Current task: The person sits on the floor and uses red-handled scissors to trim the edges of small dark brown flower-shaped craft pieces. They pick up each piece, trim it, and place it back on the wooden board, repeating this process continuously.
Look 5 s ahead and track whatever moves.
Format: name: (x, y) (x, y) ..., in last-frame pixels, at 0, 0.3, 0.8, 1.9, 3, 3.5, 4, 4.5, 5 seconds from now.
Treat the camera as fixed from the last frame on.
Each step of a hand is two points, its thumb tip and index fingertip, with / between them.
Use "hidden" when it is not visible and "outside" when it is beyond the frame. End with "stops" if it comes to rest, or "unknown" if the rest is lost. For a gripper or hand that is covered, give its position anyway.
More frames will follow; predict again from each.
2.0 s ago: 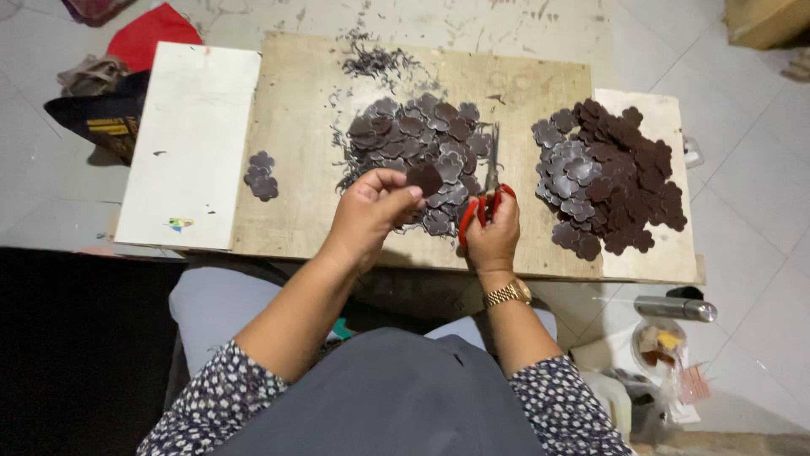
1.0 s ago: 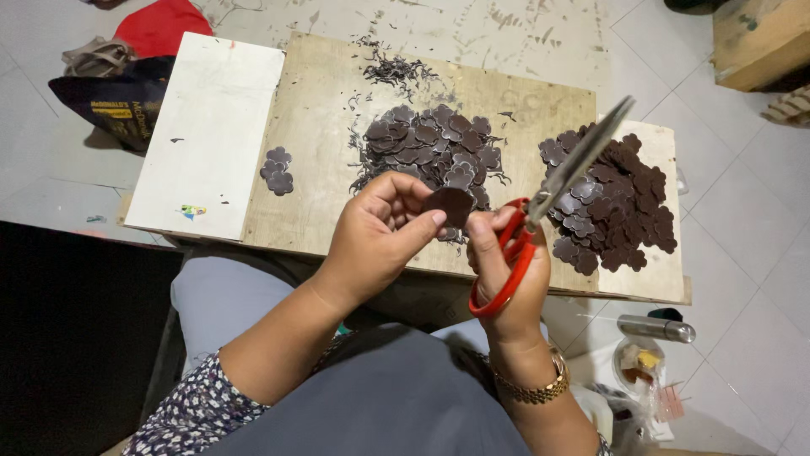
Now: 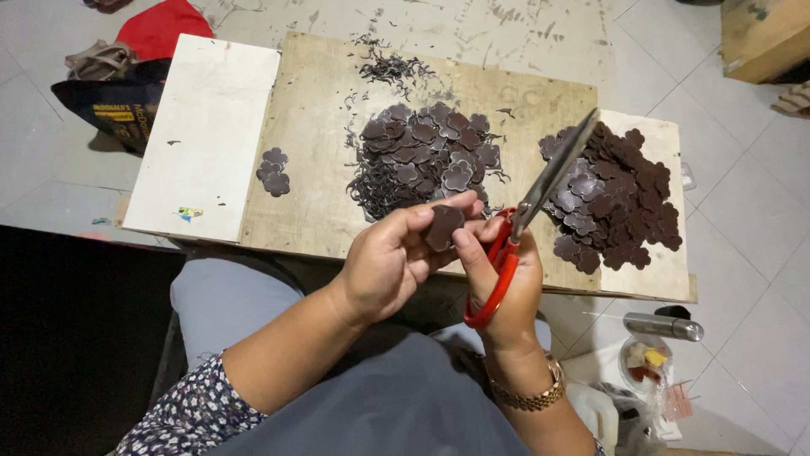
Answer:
red-handled scissors: (519, 222) (540, 222) (473, 237) (451, 249) (452, 248) (448, 250) (444, 253) stops
dark brown flower-shaped piece: (442, 227) (458, 225) (421, 182) (427, 201) (432, 198) (426, 197) stops
left hand: (422, 208)/(471, 197) (444, 227)/(452, 216) (414, 197)/(413, 185) (430, 211)/(423, 201) (437, 205)/(422, 211) (434, 209)/(419, 207) (422, 204)/(411, 204) stops
right hand: (462, 237)/(484, 235) (476, 234)/(498, 235) (438, 261)/(461, 241) (447, 262)/(421, 257) (450, 261)/(422, 275) (451, 265)/(426, 280) (444, 271)/(427, 291) (445, 278)/(425, 288) (448, 277)/(431, 292)

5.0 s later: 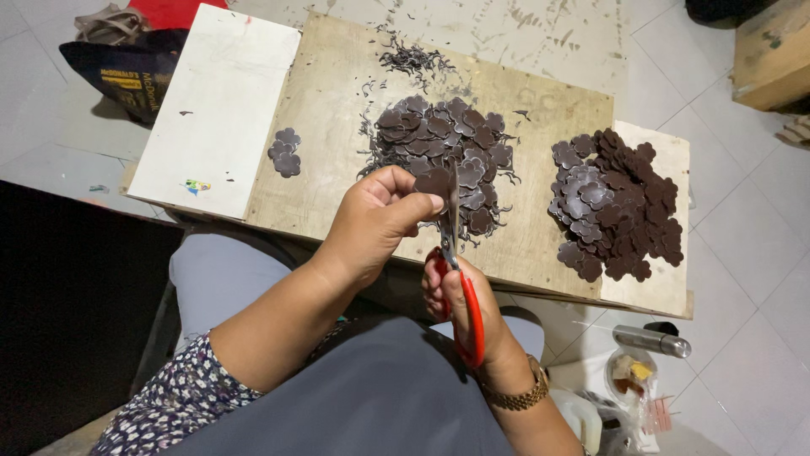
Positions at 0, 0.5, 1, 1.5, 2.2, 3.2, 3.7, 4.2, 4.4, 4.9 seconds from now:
dark brown flower-shaped piece: (433, 189) (429, 192) (427, 193) (436, 207) (432, 208) (427, 208) (423, 206) (428, 215) stops
left hand: (433, 200)/(420, 195) (429, 203)/(419, 198) (429, 205)/(417, 198) (435, 215)/(428, 210) (431, 212)/(428, 210) (428, 214)/(431, 208) (426, 213)/(420, 207) (431, 222)/(432, 220) (433, 216)/(432, 218) (434, 214)/(437, 214)
right hand: (454, 273)/(434, 286) (450, 274)/(422, 277) (446, 277)/(422, 283) (454, 287)/(418, 271) (453, 294)/(413, 276) (451, 296)/(412, 275) (451, 287)/(424, 294) (451, 288)/(415, 278) stops

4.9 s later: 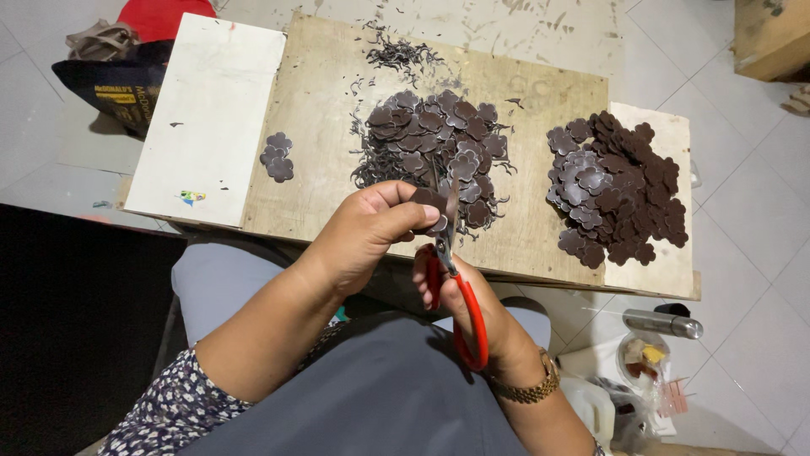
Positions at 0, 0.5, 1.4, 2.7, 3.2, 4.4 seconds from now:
dark brown flower-shaped piece: (428, 210) (436, 217) (431, 210) (413, 198) stops
left hand: (429, 211)/(432, 210) (436, 215)/(437, 218) (429, 208)/(429, 211) (415, 194)/(410, 204) (416, 194)/(412, 205) (415, 200)/(410, 210)
right hand: (450, 285)/(415, 270) (454, 280)/(423, 278) (450, 265)/(432, 280) (443, 275)/(413, 279) (439, 270)/(418, 281) (444, 274)/(424, 285)

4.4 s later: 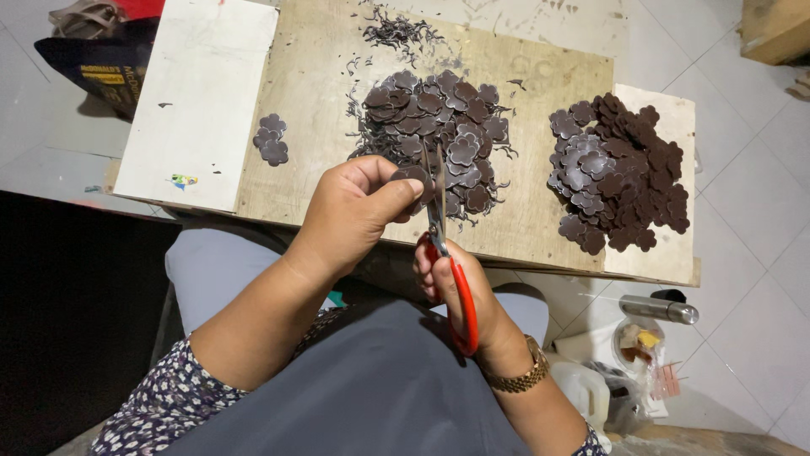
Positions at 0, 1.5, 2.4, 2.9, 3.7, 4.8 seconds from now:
left hand: (413, 185)/(409, 196) (416, 188)/(411, 187) (414, 187)/(410, 185) (417, 198)/(410, 181) (411, 196)/(404, 180) (410, 197)/(402, 184)
right hand: (443, 261)/(422, 272) (436, 269)/(409, 268) (441, 266)/(425, 280) (436, 274)/(418, 275) (442, 271)/(414, 277) (436, 277)/(406, 273)

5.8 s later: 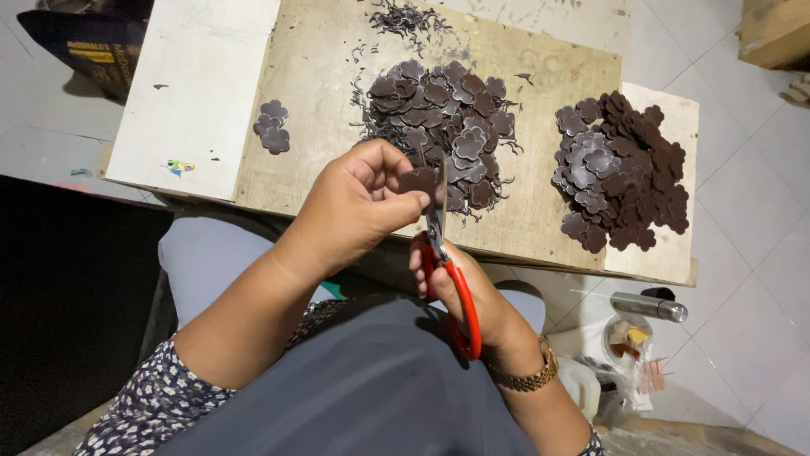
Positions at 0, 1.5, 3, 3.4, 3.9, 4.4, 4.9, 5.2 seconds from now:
red-handled scissors: (435, 241) (432, 243) (437, 243) (437, 245) (444, 248) stops
dark brown flower-shaped piece: (419, 189) (413, 190) (423, 201) (417, 200) (433, 206) (441, 204) (441, 202) (434, 204)
left hand: (423, 198)/(411, 182) (416, 197)/(407, 185) (424, 206)/(419, 205) (421, 203)/(417, 201) (432, 204)/(420, 211) (439, 206)/(426, 216) (441, 204)/(433, 213) (433, 194)/(433, 198)
right hand: (438, 274)/(413, 267) (443, 278)/(406, 266) (443, 277)/(401, 254) (449, 276)/(405, 245) (460, 279)/(406, 255) (457, 268)/(415, 266) (453, 258)/(423, 265) (449, 274)/(413, 261)

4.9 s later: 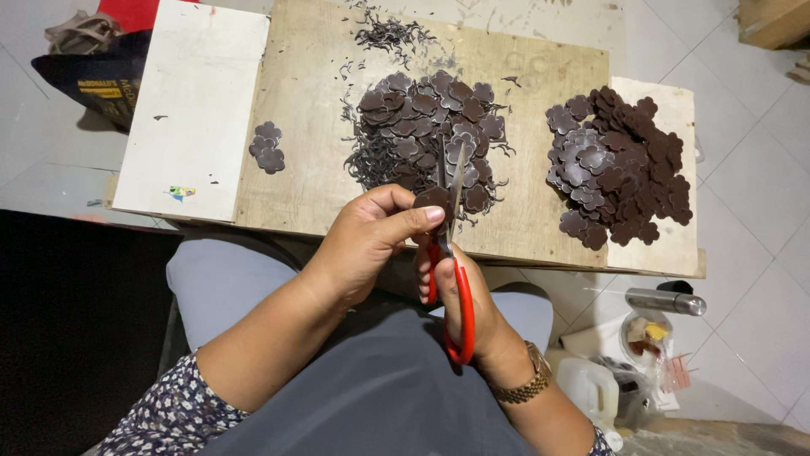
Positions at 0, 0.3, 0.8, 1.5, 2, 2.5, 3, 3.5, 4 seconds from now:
red-handled scissors: (445, 246) (440, 248) (439, 247) (438, 244) (432, 244) (427, 242) (423, 249) (426, 247) (426, 241)
dark brown flower-shaped piece: (433, 209) (426, 211) (427, 209) (424, 206) (411, 205) (400, 204) (392, 198) stops
left hand: (432, 211)/(426, 221) (424, 202)/(425, 205) (423, 200)/(425, 206) (421, 193)/(423, 196) (409, 195)/(410, 196) (401, 196)/(399, 196) stops
right hand: (447, 263)/(421, 272) (443, 280)/(411, 269) (443, 273)/(409, 270) (440, 260)/(415, 274) (436, 265)/(421, 283) (429, 263)/(424, 287) (426, 274)/(408, 283) (426, 272)/(416, 282) (425, 262)/(423, 284)

